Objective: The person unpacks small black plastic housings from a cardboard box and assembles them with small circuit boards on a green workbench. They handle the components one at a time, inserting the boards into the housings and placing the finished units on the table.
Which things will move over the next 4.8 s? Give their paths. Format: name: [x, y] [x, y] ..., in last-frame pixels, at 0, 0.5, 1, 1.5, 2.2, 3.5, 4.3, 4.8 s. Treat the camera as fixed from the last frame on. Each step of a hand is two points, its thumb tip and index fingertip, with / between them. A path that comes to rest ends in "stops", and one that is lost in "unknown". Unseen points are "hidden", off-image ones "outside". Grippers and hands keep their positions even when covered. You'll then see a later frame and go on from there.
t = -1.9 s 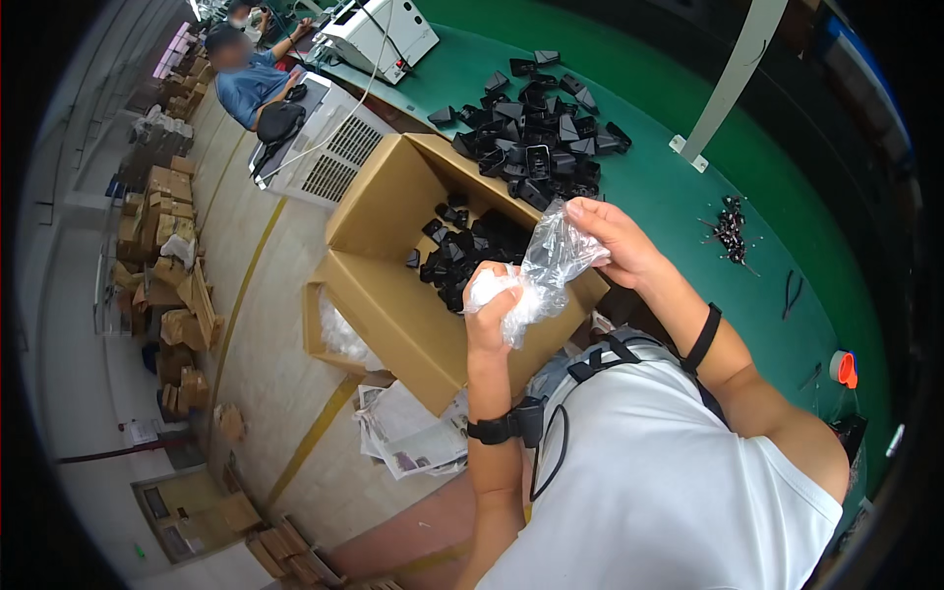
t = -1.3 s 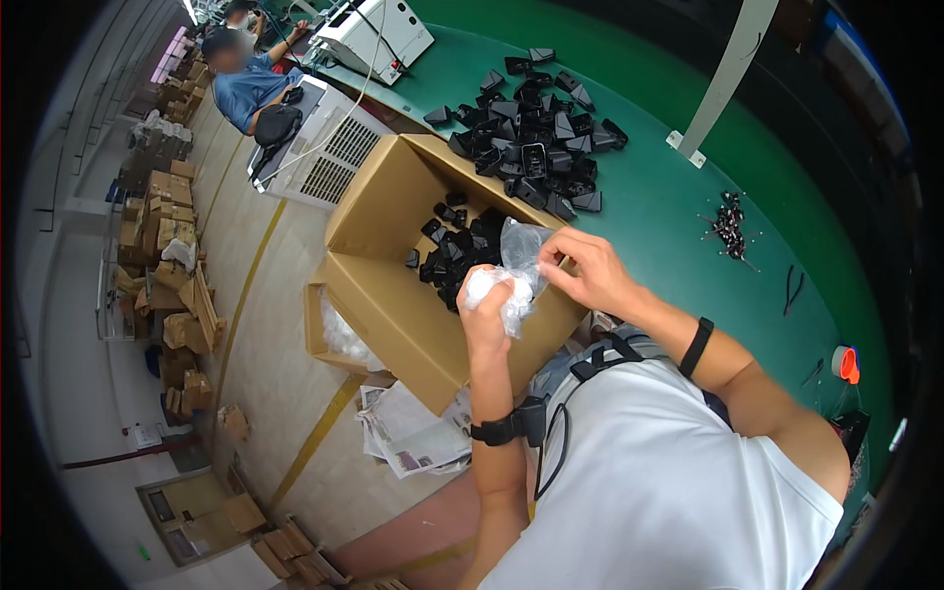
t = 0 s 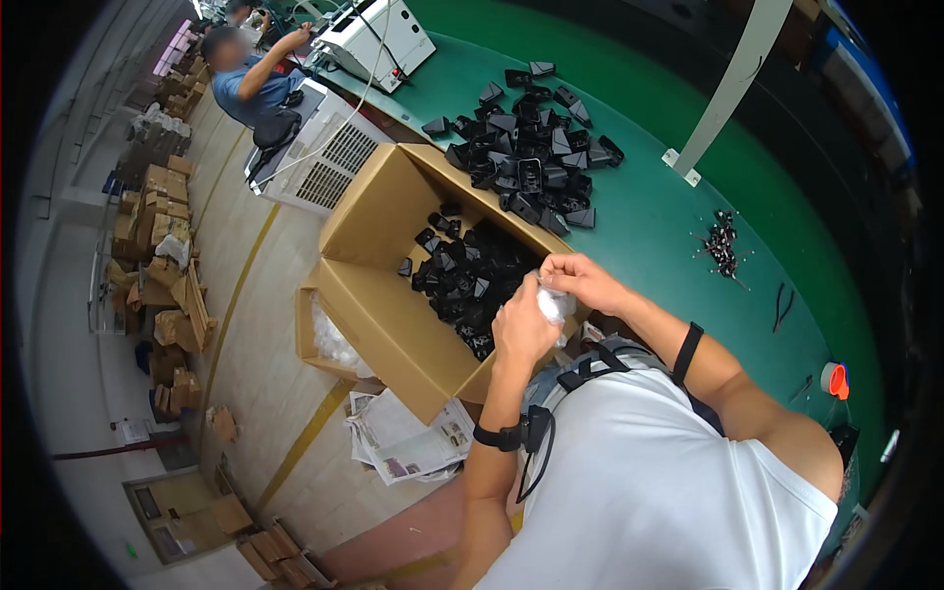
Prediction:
crumpled bunch of clear plastic bags: [553, 305] [550, 308] [516, 284] [477, 268] [509, 286] [506, 268] [514, 295] [502, 263]
left hand: [553, 312]/[537, 279] [548, 310]/[541, 299] [527, 279]/[524, 257] [486, 278]/[455, 247] [514, 296]/[485, 252] [514, 275]/[496, 256] [527, 287]/[497, 258] [495, 255]/[483, 242]
right hand: [540, 280]/[546, 287] [551, 301]/[559, 288] [523, 270]/[521, 257] [496, 253]/[491, 243] [492, 271]/[495, 263] [510, 285]/[516, 272] [530, 298]/[537, 289] [511, 277]/[518, 265]

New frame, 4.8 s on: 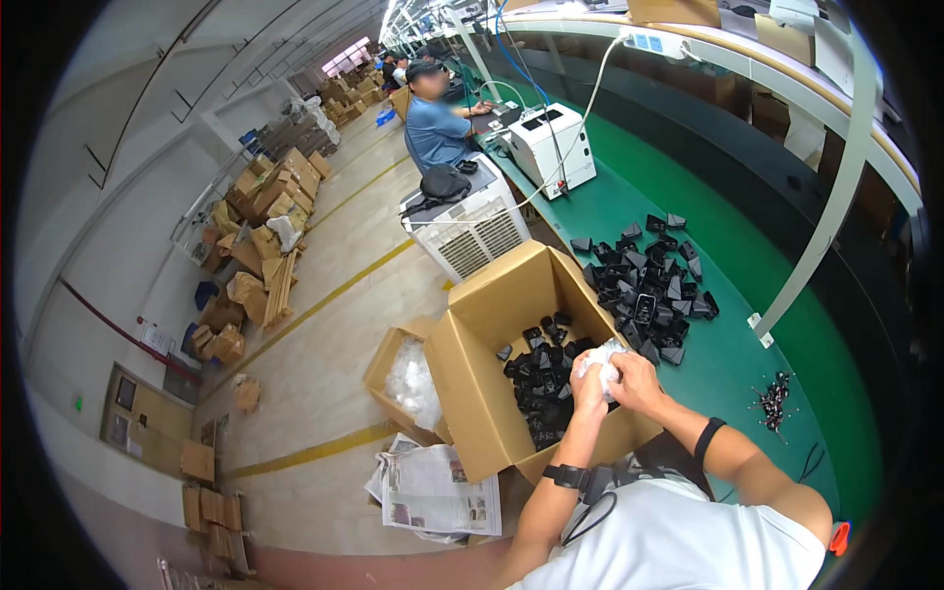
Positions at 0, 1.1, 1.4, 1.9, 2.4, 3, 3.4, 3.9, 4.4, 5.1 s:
crumpled bunch of clear plastic bags: [603, 369] [560, 344] [555, 351] [546, 382] [555, 395] [564, 407] [560, 401] [554, 437] [523, 463] [556, 423]
small clear plastic bag: hidden hidden hidden [583, 356] [524, 375] [518, 395] [518, 395] [518, 395] [522, 393] [562, 377]
left hand: [599, 362]/[593, 349] [544, 334]/[546, 326] [541, 346]/[547, 337] [529, 367]/[547, 366] [548, 371]/[562, 365] [551, 400]/[567, 387] [556, 396]/[560, 388] [551, 427]/[556, 423] [520, 461]/[528, 452] [548, 409]/[559, 394]
right hand: [609, 381]/[617, 373] [598, 373]/[609, 349] [584, 363]/[584, 352] [596, 335]/[591, 343] [557, 373]/[555, 369] [544, 417]/[543, 396] [551, 373]/[557, 388] [501, 398]/[506, 408] [523, 399]/[523, 397] [558, 383]/[561, 370]

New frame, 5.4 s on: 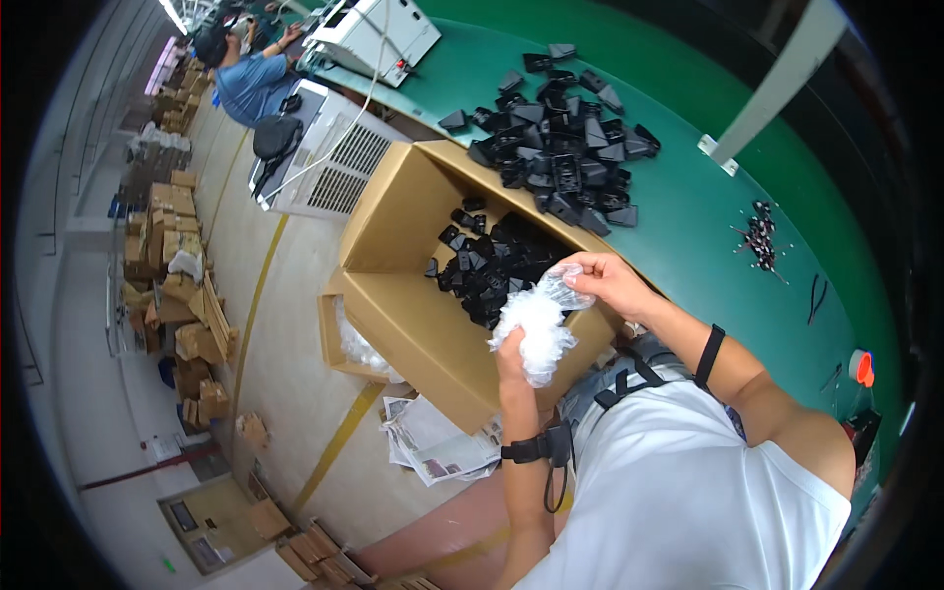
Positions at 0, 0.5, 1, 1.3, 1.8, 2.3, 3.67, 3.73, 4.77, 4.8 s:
crumpled bunch of clear plastic bags: [534, 332] [549, 304] [603, 261] [604, 245] [702, 323] [682, 312] [667, 321] [663, 316] [655, 288] [657, 288]
small clear plastic bag: [565, 288] [636, 277] [703, 267] [733, 268] [718, 270] [696, 263] [682, 280] [676, 290] hidden hidden
left hand: [516, 328]/[531, 308] [520, 302]/[545, 275] [598, 233]/[618, 231] [592, 221]/[616, 215] [703, 318]/[712, 297] [683, 304]/[684, 278] [650, 319]/[664, 294] [647, 315]/[658, 288] [645, 264]/[642, 251] [646, 262]/[642, 250]
right hand: [561, 278]/[557, 280] [622, 289]/[600, 278] [713, 255]/[707, 252] [754, 253]/[749, 248] [726, 247]/[725, 246] [710, 247]/[704, 247] [677, 258]/[679, 265] [673, 265]/[675, 272] [671, 288]/[673, 260] [673, 287]/[677, 261]

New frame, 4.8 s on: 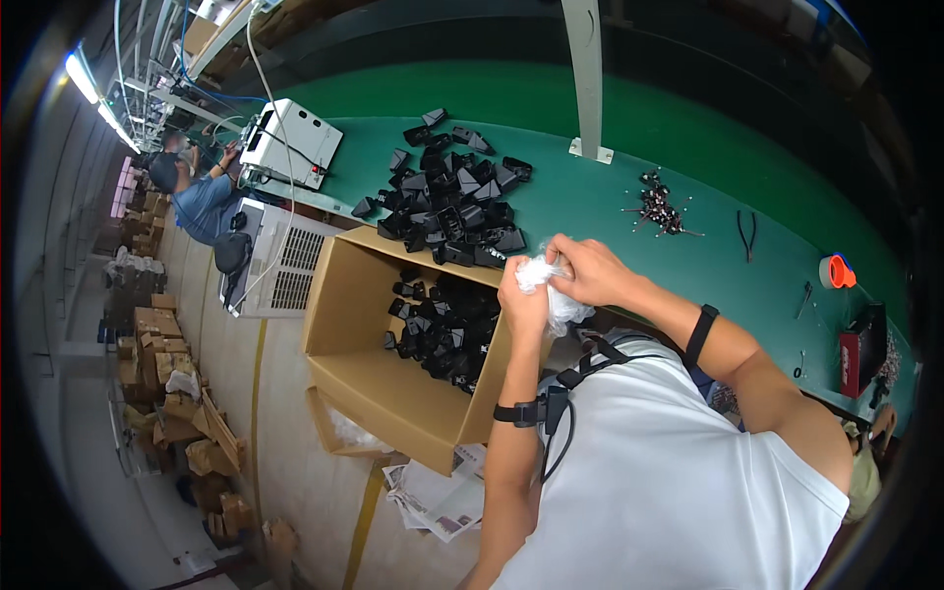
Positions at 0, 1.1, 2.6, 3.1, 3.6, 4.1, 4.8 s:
crumpled bunch of clear plastic bags: [550, 292] [548, 308] [525, 266] [505, 281] [500, 265] [494, 273] [490, 283]
left hand: [536, 273]/[530, 264] [537, 305]/[530, 274] [524, 273]/[512, 250] [499, 279]/[492, 266] [500, 273]/[489, 251] [493, 291]/[481, 281] [486, 299]/[474, 288]
right hand: [559, 285]/[554, 261] [561, 279]/[573, 273] [541, 264]/[545, 253] [538, 303]/[525, 283] [533, 269]/[522, 256] [512, 267]/[513, 254] [500, 284]/[502, 274]

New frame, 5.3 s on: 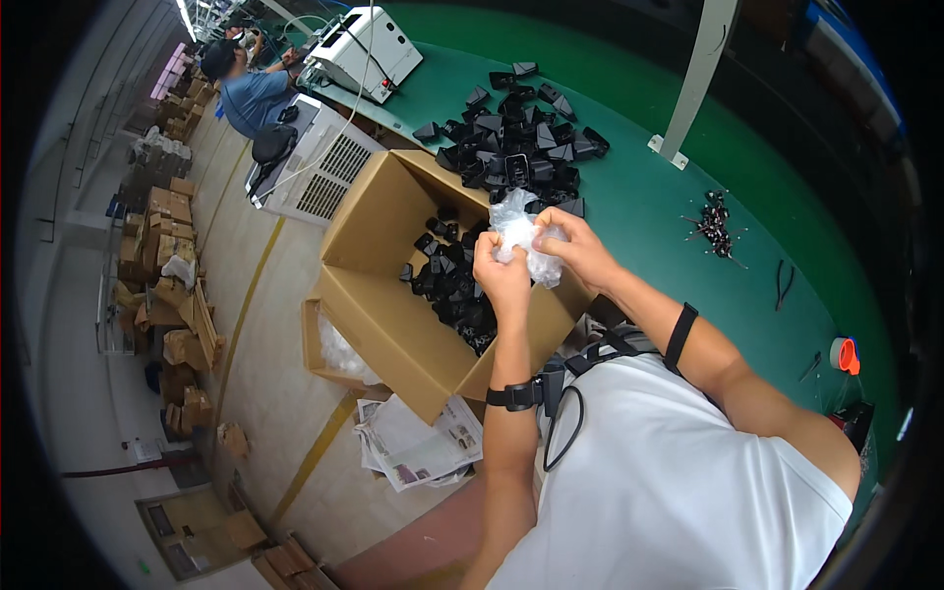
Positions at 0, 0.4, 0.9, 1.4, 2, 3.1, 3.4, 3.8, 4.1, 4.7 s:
crumpled bunch of clear plastic bags: [524, 237] [532, 232] [516, 237] [531, 243] [525, 233] [543, 238] [518, 249] [520, 220] [520, 227] [498, 247]
left hand: [516, 242]/[508, 245] [553, 259]/[534, 236] [507, 238]/[501, 241] [525, 255]/[517, 245] [508, 248]/[500, 231] [548, 258]/[531, 245] [496, 244]/[486, 248] [521, 246]/[509, 243] [529, 249]/[515, 249] [502, 248]/[493, 258]
right hand: [534, 249]/[540, 238] [553, 218]/[564, 221] [546, 243]/[528, 219] [556, 259]/[552, 243] [543, 254]/[544, 238] [556, 232]/[558, 227] [529, 263]/[520, 239] [537, 234]/[539, 224] [535, 232]/[538, 232] [523, 250]/[526, 239]

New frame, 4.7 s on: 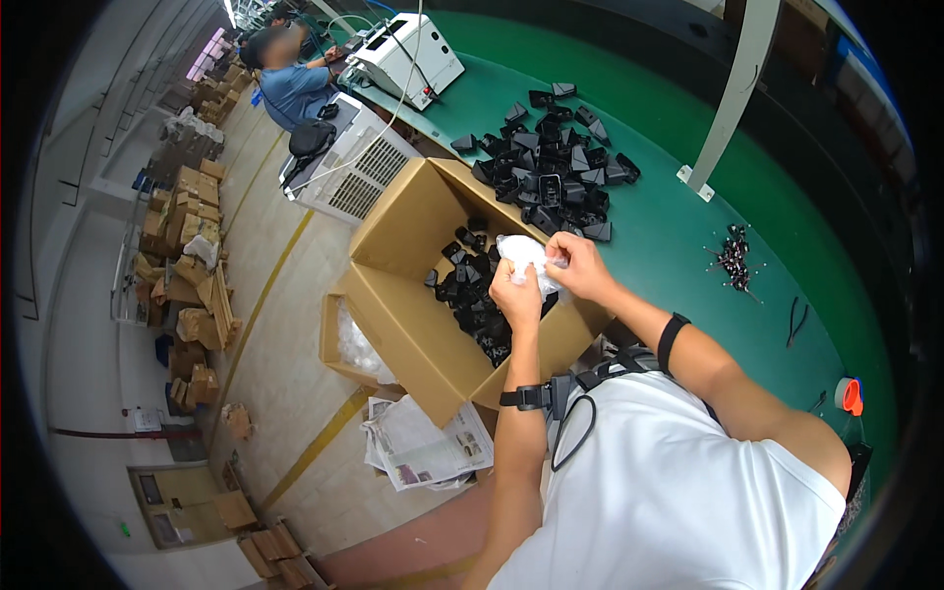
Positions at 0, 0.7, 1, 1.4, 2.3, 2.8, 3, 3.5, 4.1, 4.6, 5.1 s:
crumpled bunch of clear plastic bags: [527, 261] [516, 275] [509, 274] [526, 272] [481, 316] [469, 333] [464, 334] [440, 316] [449, 314] [424, 312] [322, 333]
left hand: [530, 262]/[520, 271] [506, 273]/[500, 268] [502, 273]/[500, 262] [528, 278]/[531, 277] [485, 321]/[481, 313] [469, 342]/[461, 350] [457, 343]/[446, 352] [447, 328]/[439, 333] [447, 335]/[440, 336] [414, 334]/[407, 334] [385, 389]/[387, 389]
right hand: [550, 267]/[554, 256] [552, 279]/[544, 245] [536, 292]/[528, 249] [534, 277]/[536, 257] [483, 320]/[478, 309] [474, 313]/[473, 318] [548, 305]/[549, 302] [437, 309]/[428, 306] [447, 324]/[428, 305] [415, 336]/[403, 297] [532, 330]/[531, 327]

